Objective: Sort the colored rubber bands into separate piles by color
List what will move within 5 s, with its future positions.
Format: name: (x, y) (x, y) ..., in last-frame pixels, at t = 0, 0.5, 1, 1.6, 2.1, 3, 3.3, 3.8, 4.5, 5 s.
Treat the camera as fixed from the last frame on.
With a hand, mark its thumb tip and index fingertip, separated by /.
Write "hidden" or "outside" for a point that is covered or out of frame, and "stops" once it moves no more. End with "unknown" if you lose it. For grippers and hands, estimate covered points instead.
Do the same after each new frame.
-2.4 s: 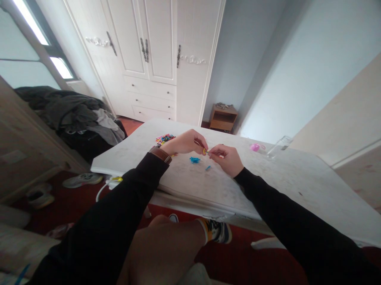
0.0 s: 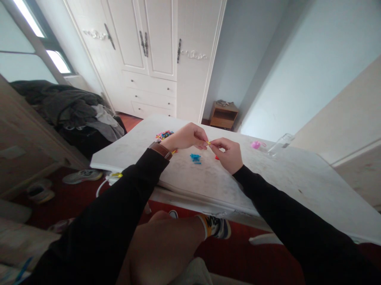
yellow rubber band: (208, 144) (199, 143) (199, 144) hidden hidden hidden hidden hidden hidden hidden
black rubber band: hidden hidden hidden hidden hidden hidden hidden (181, 141) (197, 148) (216, 141)
red rubber band: hidden hidden hidden hidden hidden hidden hidden (180, 140) (194, 144) (195, 144)
left hand: (209, 148)/(207, 144) (197, 143)/(199, 143) (194, 141)/(199, 140) (173, 132)/(176, 132) (172, 142)/(176, 143) (174, 141)/(179, 142) (175, 141)/(179, 143) (177, 140)/(182, 140) (194, 145)/(199, 144) (195, 146)/(198, 145)
right hand: (210, 144)/(209, 145) (216, 144)/(214, 143) (217, 146)/(214, 147) (217, 147)/(214, 148) (217, 148)/(214, 149) (216, 149)/(213, 150) (216, 150)/(213, 150) (215, 150)/(213, 151) (202, 162)/(195, 152) (219, 143)/(216, 144)

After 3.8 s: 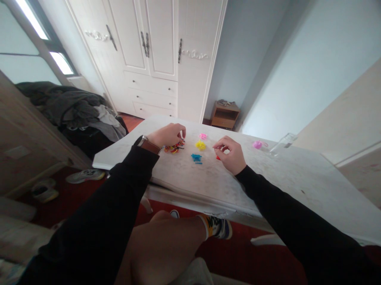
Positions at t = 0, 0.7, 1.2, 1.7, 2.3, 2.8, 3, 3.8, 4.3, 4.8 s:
black rubber band: (182, 141) (198, 148) (217, 141) (226, 142) (224, 144) hidden hidden hidden hidden hidden
red rubber band: (181, 140) (196, 144) (197, 144) (196, 144) (196, 145) (202, 148) (206, 151) (210, 149) (211, 147) (218, 147)
left hand: (178, 140)/(184, 140) (195, 144)/(200, 144) (197, 146)/(199, 145) (195, 145)/(198, 144) (195, 147)/(198, 144) (200, 149)/(204, 148) (201, 150)/(205, 149) (196, 152)/(200, 155) (197, 158)/(200, 156) (196, 166)/(204, 157)
right hand: (217, 150)/(214, 151) (203, 162)/(196, 152) (220, 143)/(217, 144) (230, 141)/(227, 142) (228, 142)/(227, 142) (210, 153)/(205, 149) (210, 152)/(207, 153) (213, 150)/(212, 152) (214, 149)/(212, 151) (223, 149)/(221, 150)

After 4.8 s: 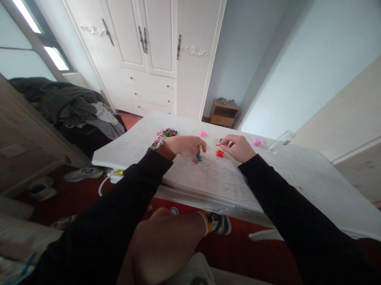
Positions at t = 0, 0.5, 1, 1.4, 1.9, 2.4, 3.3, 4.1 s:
red rubber band: (218, 145) (221, 150) (219, 151) (219, 154) hidden hidden hidden hidden
left hand: (196, 163)/(204, 154) (197, 159)/(202, 151) (178, 123)/(183, 121) (167, 143)/(171, 141) (170, 147)/(173, 144) (170, 144)/(172, 146) (167, 146)/(169, 141) (164, 145)/(166, 139)
right hand: (222, 147)/(221, 148) (223, 150)/(222, 151) (220, 146)/(218, 149) (218, 146)/(218, 151) (217, 148)/(216, 152) (217, 149)/(217, 153) stops

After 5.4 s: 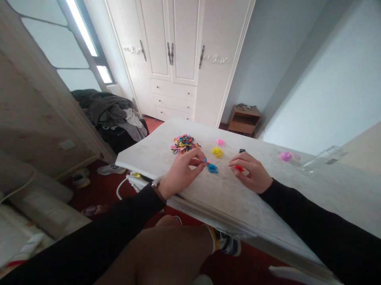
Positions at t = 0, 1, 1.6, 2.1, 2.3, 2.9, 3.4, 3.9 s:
pink rubber band: (206, 164) (213, 167) (212, 167) (210, 166) (210, 165) (213, 165) (222, 153) (211, 161)
right hand: (232, 168)/(228, 169) (224, 182)/(212, 169) (227, 180)/(213, 169) (227, 180)/(212, 170) (227, 180)/(212, 170) (227, 178)/(213, 168) (224, 164)/(220, 154) (222, 176)/(210, 166)

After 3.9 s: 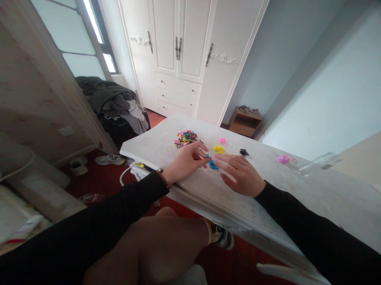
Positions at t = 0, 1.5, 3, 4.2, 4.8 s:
blue rubber band: (208, 156) (213, 164) hidden hidden hidden
pink rubber band: (214, 157) (223, 142) (223, 141) hidden hidden
left hand: (215, 161)/(206, 153) (210, 160)/(212, 162) (187, 147)/(186, 143) (185, 147)/(185, 146) (184, 145)/(185, 146)
right hand: (222, 173)/(212, 162) (226, 142)/(224, 142) (240, 154)/(236, 157) stops

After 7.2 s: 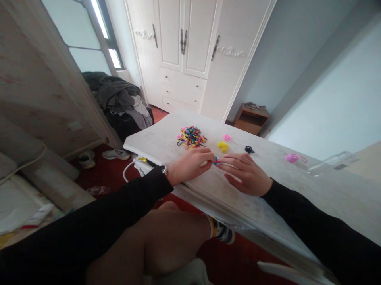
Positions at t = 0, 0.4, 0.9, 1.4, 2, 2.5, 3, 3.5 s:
red rubber band: (215, 162) (216, 164) (248, 163) (244, 163) hidden hidden hidden hidden
pink rubber band: (213, 161) (213, 161) (211, 159) (209, 160) (212, 163) (214, 165) (231, 148) (228, 140)
left hand: (212, 161)/(214, 166) (212, 161)/(215, 164) (210, 160)/(213, 162) (210, 160)/(216, 156) (213, 163)/(218, 158) (213, 164)/(217, 159) (213, 163)/(219, 157) (214, 163)/(219, 156)
right hand: (227, 173)/(214, 165) (228, 173)/(217, 168) (254, 150)/(251, 164) (250, 149)/(248, 161) (226, 177)/(215, 169) (225, 179)/(211, 167) (236, 156)/(227, 150) (231, 141)/(227, 140)

